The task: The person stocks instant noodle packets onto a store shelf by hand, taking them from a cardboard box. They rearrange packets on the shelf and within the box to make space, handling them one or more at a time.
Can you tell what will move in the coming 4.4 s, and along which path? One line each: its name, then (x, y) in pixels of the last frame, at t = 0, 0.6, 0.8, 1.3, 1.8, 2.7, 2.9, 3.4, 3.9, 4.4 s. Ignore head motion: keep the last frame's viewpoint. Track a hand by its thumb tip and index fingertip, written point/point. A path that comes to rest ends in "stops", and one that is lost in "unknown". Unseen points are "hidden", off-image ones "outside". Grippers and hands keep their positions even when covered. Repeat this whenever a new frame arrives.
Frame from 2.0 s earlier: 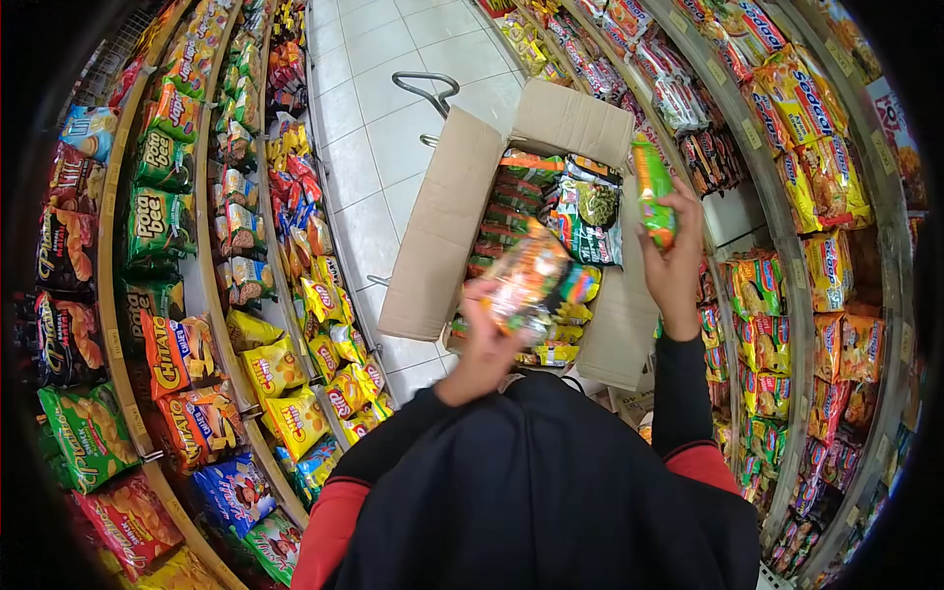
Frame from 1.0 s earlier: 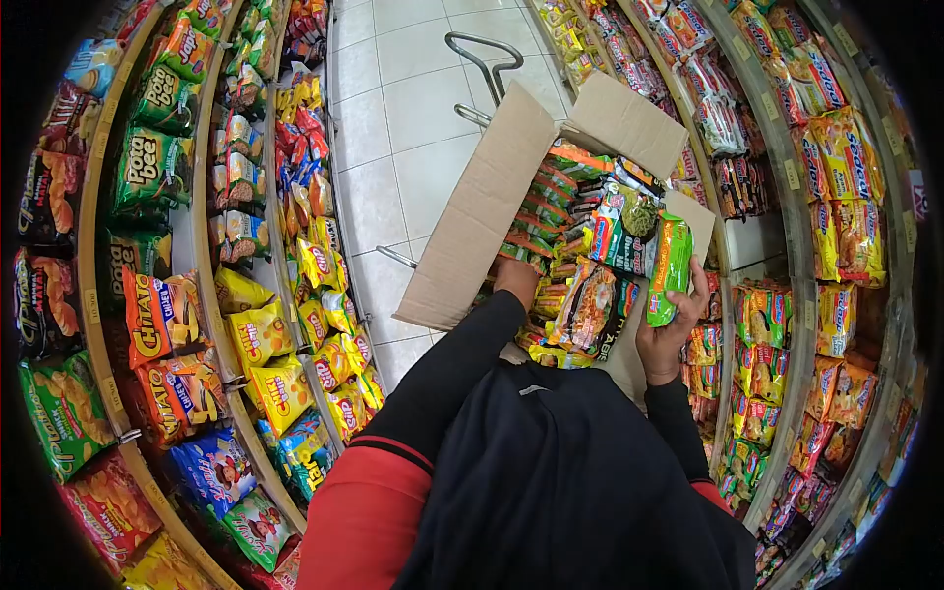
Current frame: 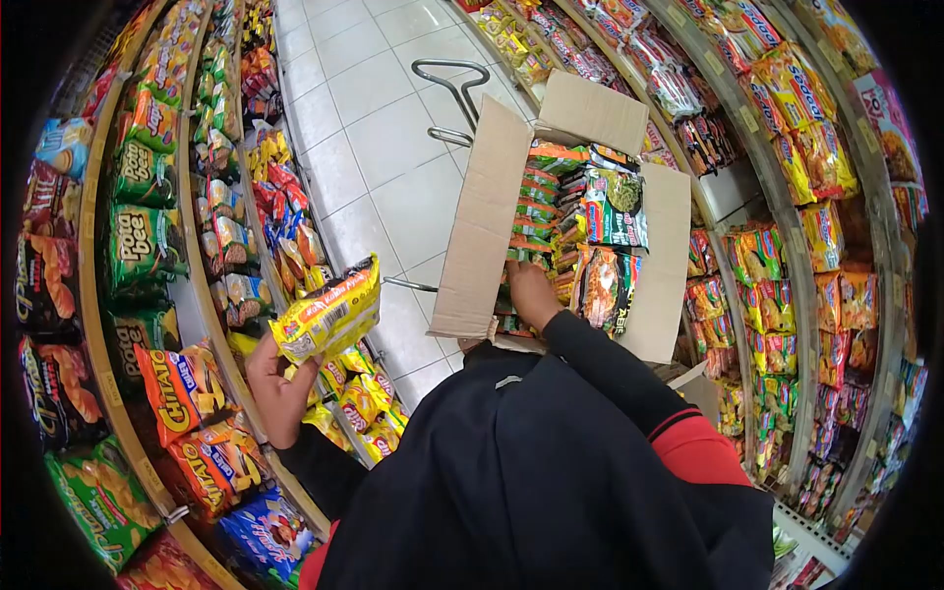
yellow noodle packet: (327, 311) (344, 307) (347, 312) (348, 314) (356, 321) (350, 314) (355, 308) (351, 321) (358, 320) (359, 317)
left hand: (314, 359)/(306, 330) (319, 346)/(315, 319) (322, 348)/(318, 324) (323, 353)/(319, 328) (331, 357)/(327, 335) (326, 346)/(321, 327) (328, 342)/(322, 319) (327, 356)/(321, 336) (335, 353)/(329, 335) (332, 350)/(330, 330)
right hand: (513, 280)/(512, 269) (504, 285)/(508, 283) (508, 279)/(512, 276) (558, 265)/(552, 248) (516, 272)/(517, 265) (557, 235)/(563, 226) (540, 256)/(541, 253) (502, 271)/(505, 275) (506, 261)/(509, 265) (507, 261)/(509, 262)

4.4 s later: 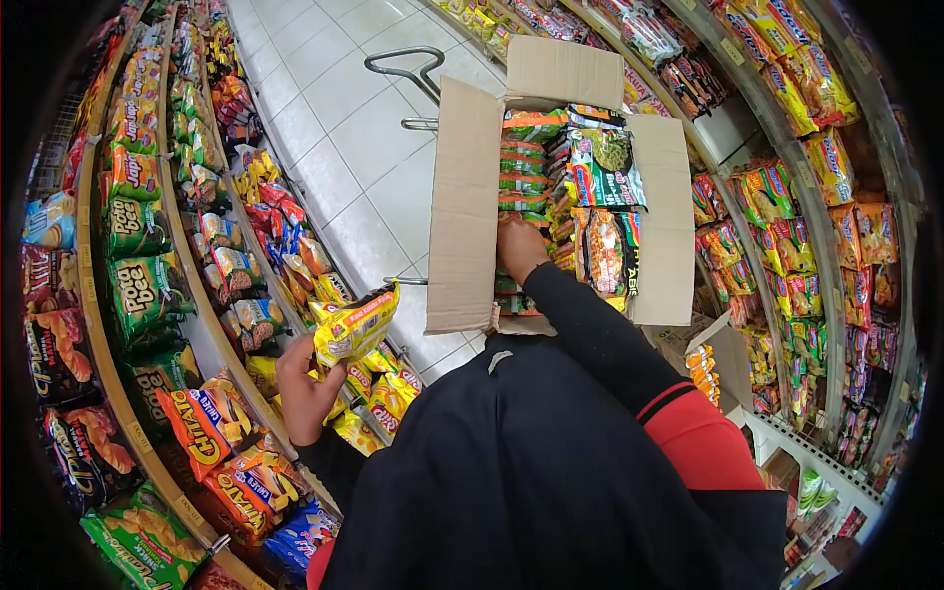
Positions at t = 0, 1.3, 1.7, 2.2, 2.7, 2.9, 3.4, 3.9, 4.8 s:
yellow noodle packet: (356, 324) (336, 336) (340, 337) (340, 334) (333, 339) (345, 335) (340, 341) (337, 348) (333, 351)
green noodle packet with orange edge: hidden (527, 268) (512, 277) (518, 260) (511, 250) (515, 259) (521, 245) (518, 218) (520, 259)
left hand: (334, 362)/(328, 343) (322, 373)/(313, 356) (325, 377)/(314, 358) (326, 373)/(315, 356) (320, 377)/(310, 361) (328, 372)/(318, 355) (324, 379)/(315, 362) (323, 386)/(313, 368) (322, 386)/(311, 371)
right hand: (505, 239)/(508, 239) (557, 301)/(538, 288) (520, 294)/(502, 283) (508, 278)/(510, 280) (525, 262)/(526, 261) (511, 273)/(515, 274) (539, 255)/(537, 247) (554, 232)/(546, 210) (513, 290)/(515, 285)

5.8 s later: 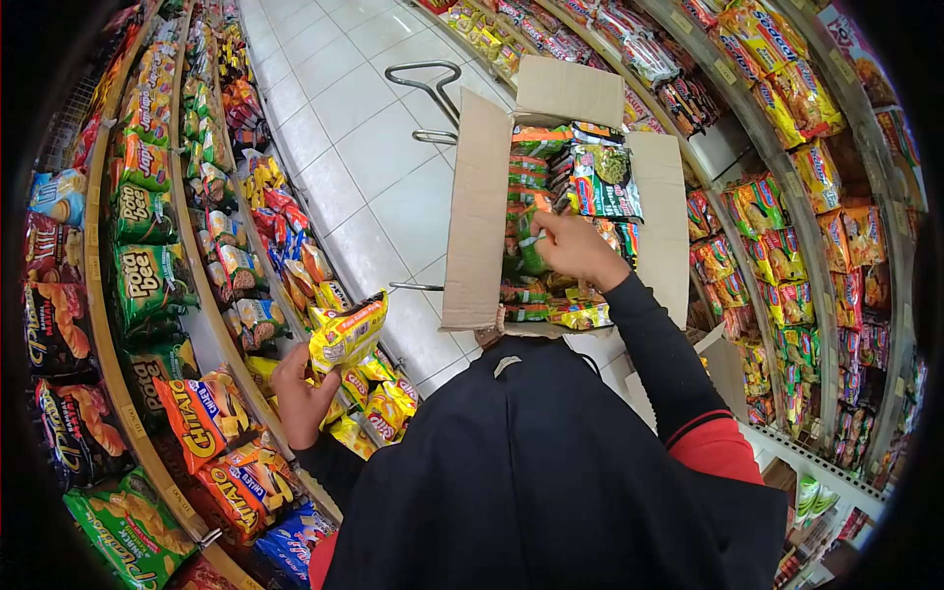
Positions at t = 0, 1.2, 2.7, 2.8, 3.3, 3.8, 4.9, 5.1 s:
black and orange noodle packet: (617, 240) (617, 240) (647, 282) (650, 275) hidden hidden hidden hidden
green and white noodle packet: (606, 180) (606, 180) (597, 243) (606, 239) (622, 236) (717, 352) hidden hidden
yellow noodle packet: (348, 332) (360, 324) (564, 236) (591, 244) (590, 242) (740, 376) (714, 408) (714, 407)
left hand: (330, 369)/(324, 350) (342, 360)/(336, 339) (573, 277)/(521, 248) (595, 276)/(551, 254) (607, 286)/(576, 247) (715, 398)/(737, 344) (848, 471)/(866, 424) (840, 423)/(849, 364)
right hand: (548, 240)/(537, 232) (511, 311)/(507, 235) (595, 259)/(626, 229) (595, 255)/(603, 239) (602, 239)/(601, 229) (741, 384)/(732, 355) (718, 410)/(720, 401) (718, 413)/(717, 391)

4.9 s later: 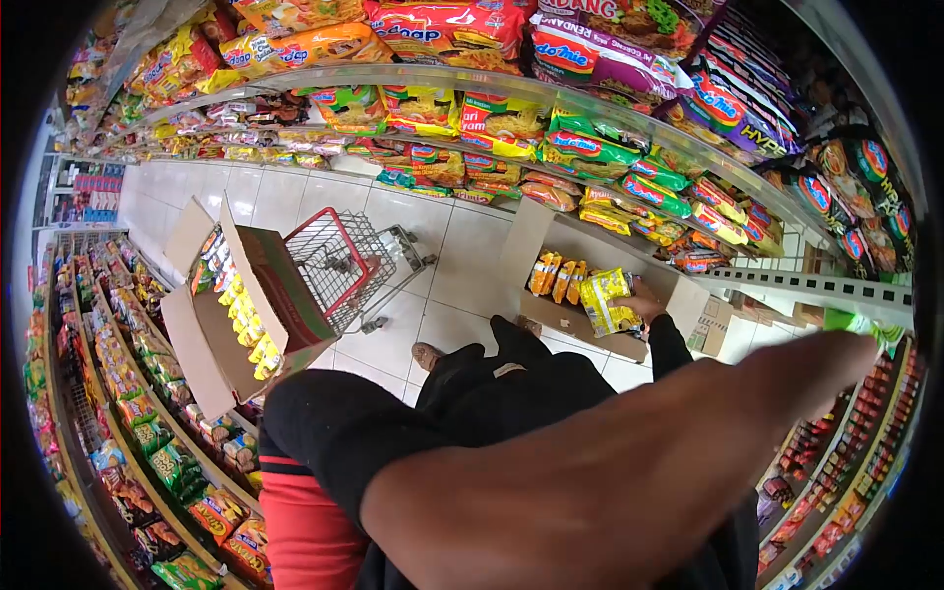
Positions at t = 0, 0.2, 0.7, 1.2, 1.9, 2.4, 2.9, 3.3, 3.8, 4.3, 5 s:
green and white noodle packet: hidden hidden hidden (614, 364) (754, 337) hidden hidden hidden hidden hidden hidden
yellow noodle packet: (608, 301) (602, 301) (598, 305) (639, 376) (770, 355) hidden hidden hidden hidden hidden hidden
left hand: (684, 553)/(746, 267) (510, 355)/(441, 148) (416, 317)/(410, 279) (444, 322)/(453, 307) (415, 358)/(414, 357) (497, 405)/(493, 398) (470, 455)/(463, 450) (437, 467)/(432, 461) (235, 435)/(225, 429) (228, 362)/(208, 346) (207, 356)/(189, 342)
right hand: (610, 303)/(617, 284) (605, 309)/(603, 276) (605, 309)/(596, 279) (648, 381)/(639, 361) (778, 370)/(773, 349) (764, 275)/(754, 272) (752, 269)/(746, 271) (599, 338)/(602, 338) (336, 283)/(347, 287) (206, 244)/(201, 243) (204, 243)/(206, 242)

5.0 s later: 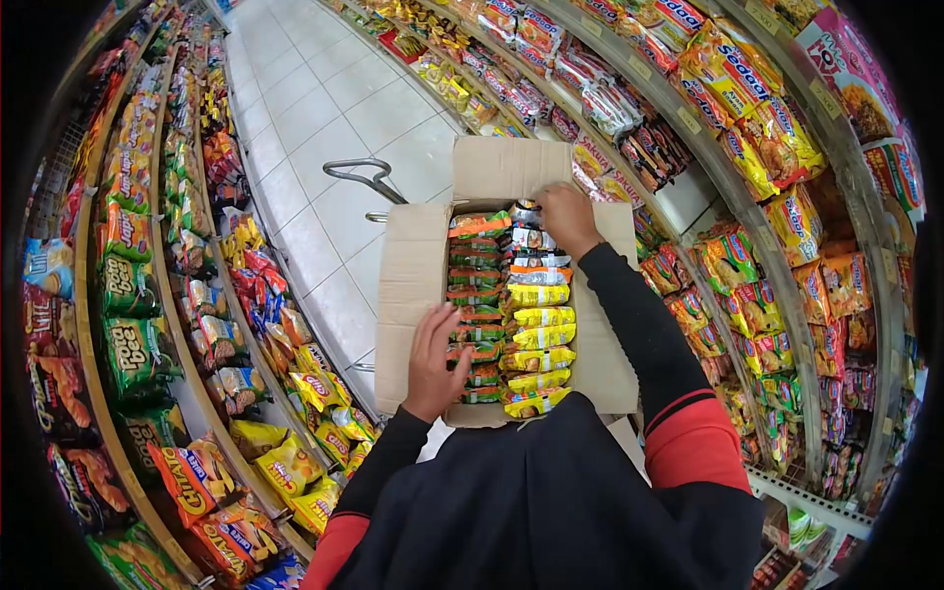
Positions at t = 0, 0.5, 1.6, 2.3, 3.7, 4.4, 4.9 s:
bunch of black noodle packets: (531, 236) (484, 317) (534, 302) (579, 384) (673, 197) (688, 196) (688, 196)
black and silver noodle packet: (538, 261) (538, 261) (538, 261) (538, 261) (538, 261) (525, 259) (524, 243)
orange and green noodle packet: (479, 226) (479, 226) (479, 226) (479, 226) (512, 207) (496, 205) (499, 204)
left hand: (465, 349)/(457, 314) (462, 313)/(480, 301) (469, 308)/(510, 294) (529, 303)/(533, 301) (530, 239)/(526, 228) (509, 241)/(514, 229) (487, 234)/(494, 216)
right hand: (545, 208)/(544, 208) (497, 385)/(497, 377) (565, 363)/(565, 356) (595, 387)/(579, 362) (690, 192)/(698, 192) (532, 254)/(526, 235) (535, 246)/(531, 228)

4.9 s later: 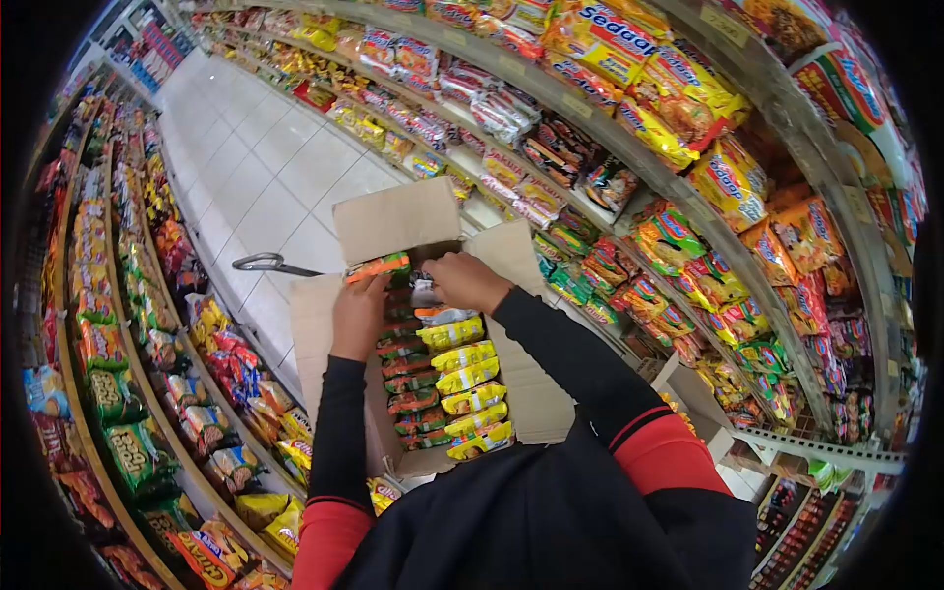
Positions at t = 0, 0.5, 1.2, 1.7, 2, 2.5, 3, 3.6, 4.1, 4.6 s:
black and silver noodle packet: (426, 291) (604, 185) hidden hidden hidden hidden hidden hidden hidden hidden
yellow and orange-white noodle packets: (450, 326) (450, 326) (450, 326) (441, 331) (440, 325) (433, 315) (432, 304) (472, 301) (438, 349) (432, 346)
orange and green noodle packet: (376, 268) (378, 267) (373, 268) (365, 273) (361, 276) (353, 282) (361, 297) (361, 297) (361, 297) (374, 278)
left hand: (383, 295)/(386, 276) (378, 304)/(373, 281) (376, 304)/(372, 280) (376, 303)/(371, 281) (370, 298)/(368, 281) (370, 307)/(376, 288) (386, 311)/(393, 288) (456, 357)/(459, 319) (420, 362)/(415, 343) (387, 287)/(391, 275)
right hand: (438, 290)/(430, 273) (608, 209)/(613, 198) (527, 228)/(519, 214) (456, 333)/(431, 316) (457, 337)/(433, 311) (451, 333)/(426, 292) (455, 324)/(432, 281) (502, 326)/(491, 279) (459, 348)/(432, 331) (454, 348)/(430, 328)

